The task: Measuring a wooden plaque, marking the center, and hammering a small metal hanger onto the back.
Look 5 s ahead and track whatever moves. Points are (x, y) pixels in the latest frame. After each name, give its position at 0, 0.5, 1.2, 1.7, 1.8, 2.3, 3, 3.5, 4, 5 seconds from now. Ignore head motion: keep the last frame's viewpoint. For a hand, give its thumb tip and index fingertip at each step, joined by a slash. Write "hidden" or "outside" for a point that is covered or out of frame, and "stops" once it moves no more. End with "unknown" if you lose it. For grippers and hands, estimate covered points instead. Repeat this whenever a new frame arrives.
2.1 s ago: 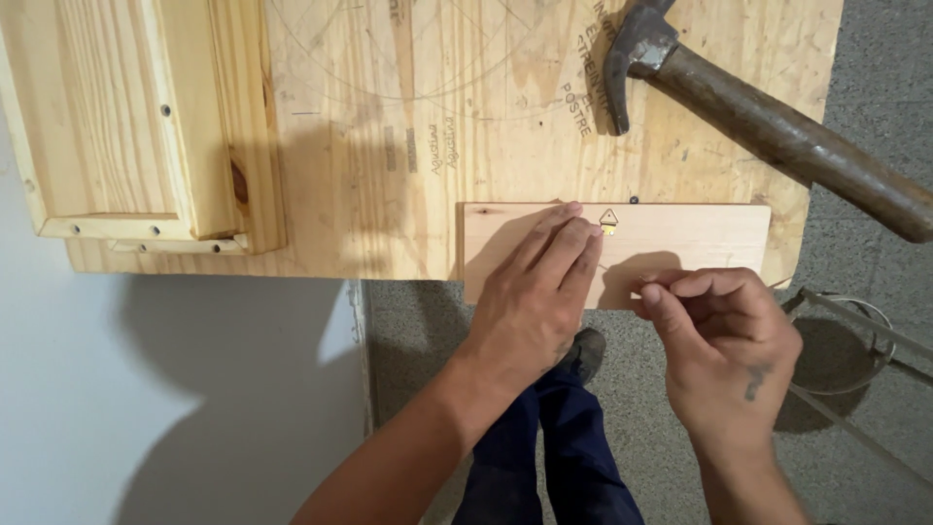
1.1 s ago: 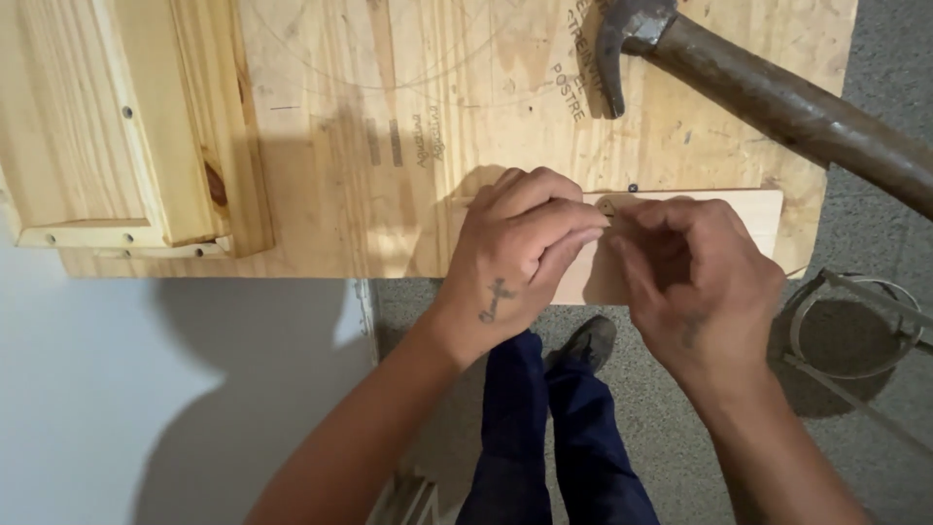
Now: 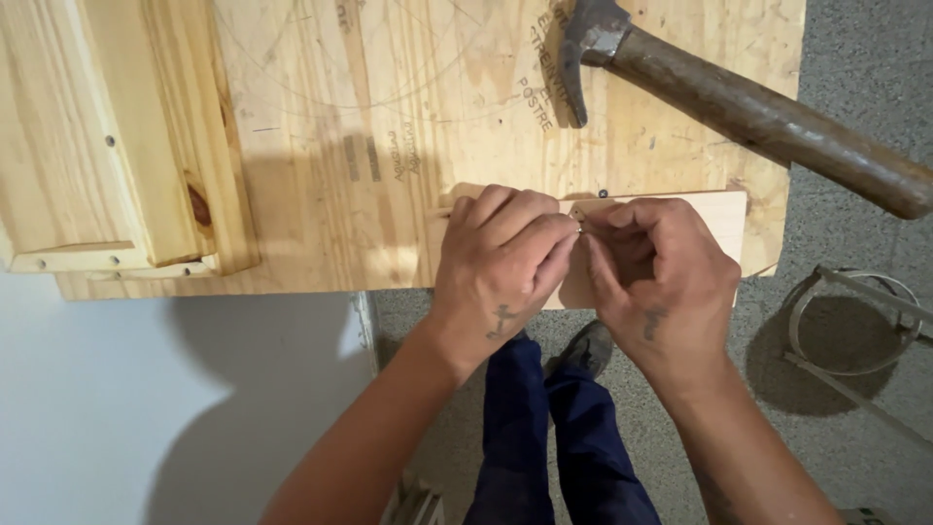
right hand: (588, 234)/(612, 219) (590, 231)/(612, 215) (583, 227)/(602, 223) (586, 228)/(604, 224) (587, 231)/(602, 223) (587, 229)/(607, 226) (585, 225)/(604, 235) stops

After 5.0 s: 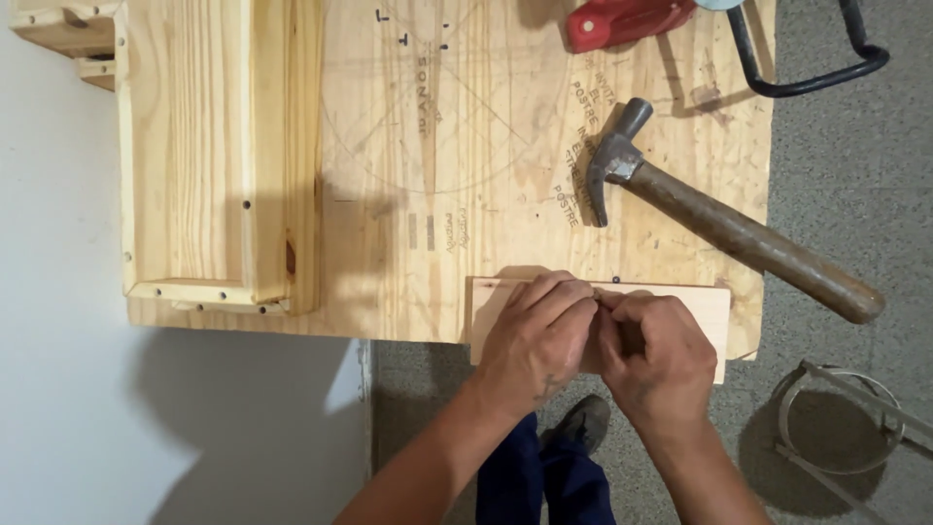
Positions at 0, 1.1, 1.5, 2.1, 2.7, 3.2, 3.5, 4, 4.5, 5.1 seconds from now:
claw hammer with wooden handle: (706, 214) (706, 214) (706, 214) (706, 213) (754, 353) (681, 404) (669, 404) (678, 397) (681, 398) (653, 393)
left hand: (590, 312)/(593, 304) (595, 309)/(592, 301) (595, 311)/(592, 305) (589, 309)/(587, 317) (588, 312)/(589, 313) (581, 317)/(587, 310) (599, 313)/(589, 312) (592, 311)/(588, 314) (598, 337)/(583, 313) (596, 338)/(577, 306)
right hand: (604, 307)/(618, 316) (602, 309)/(622, 310) (602, 309)/(621, 310) (710, 245)/(741, 209) (770, 435)/(734, 436) (706, 486)/(714, 390) (690, 491)/(698, 390) (700, 477)/(712, 390) (701, 480)/(711, 389) (676, 477)/(684, 386)

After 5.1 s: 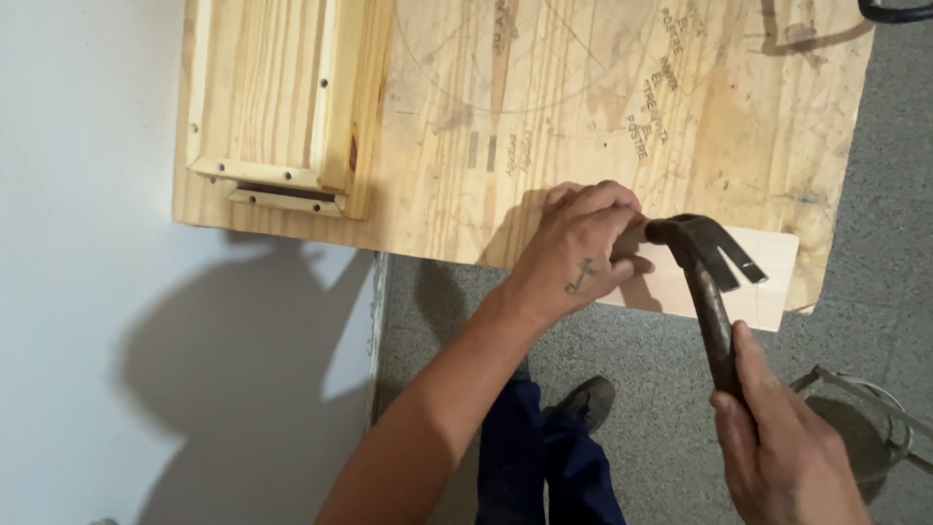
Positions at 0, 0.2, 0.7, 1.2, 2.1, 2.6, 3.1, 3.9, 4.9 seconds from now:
claw hammer with wooden handle: (714, 324) (735, 334) (721, 322) (723, 327) (729, 341) (738, 340) (748, 340) (730, 333) (717, 327)
right hand: (722, 414)/(742, 326) (730, 422)/(752, 338) (726, 410)/(751, 330) (729, 410)/(750, 338) (714, 411)/(756, 443) unknown

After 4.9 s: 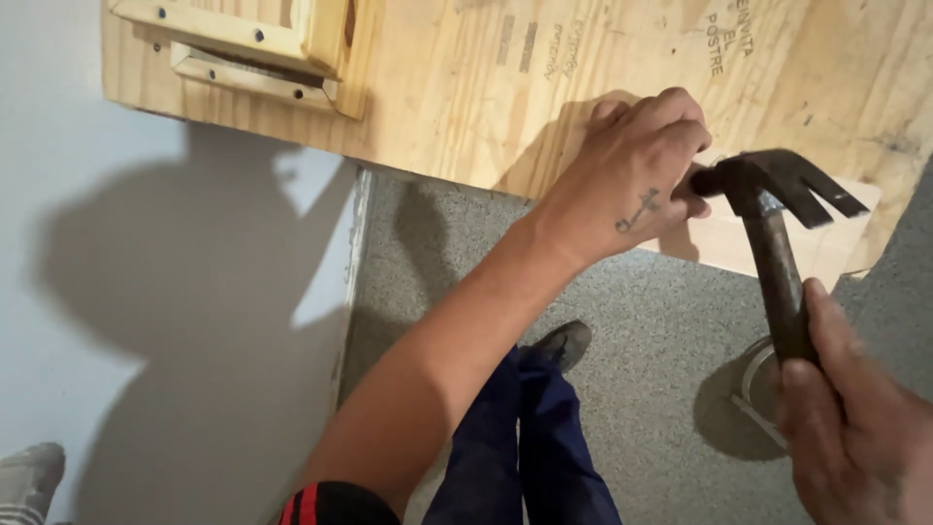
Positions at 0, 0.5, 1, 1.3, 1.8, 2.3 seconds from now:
claw hammer with wooden handle: (781, 284) (798, 287) (919, 142) (911, 72) (907, 78) outside
left hand: (702, 218)/(687, 169) (700, 207)/(695, 165) (670, 294)/(712, 153) (667, 297)/(736, 152) (691, 286)/(736, 151) (713, 285)/(755, 139)
right hand: (795, 372)/(810, 286) (815, 375)/(833, 289) (903, 215)/outside (899, 135)/outside (892, 137)/outside (747, 291)/(820, 181)

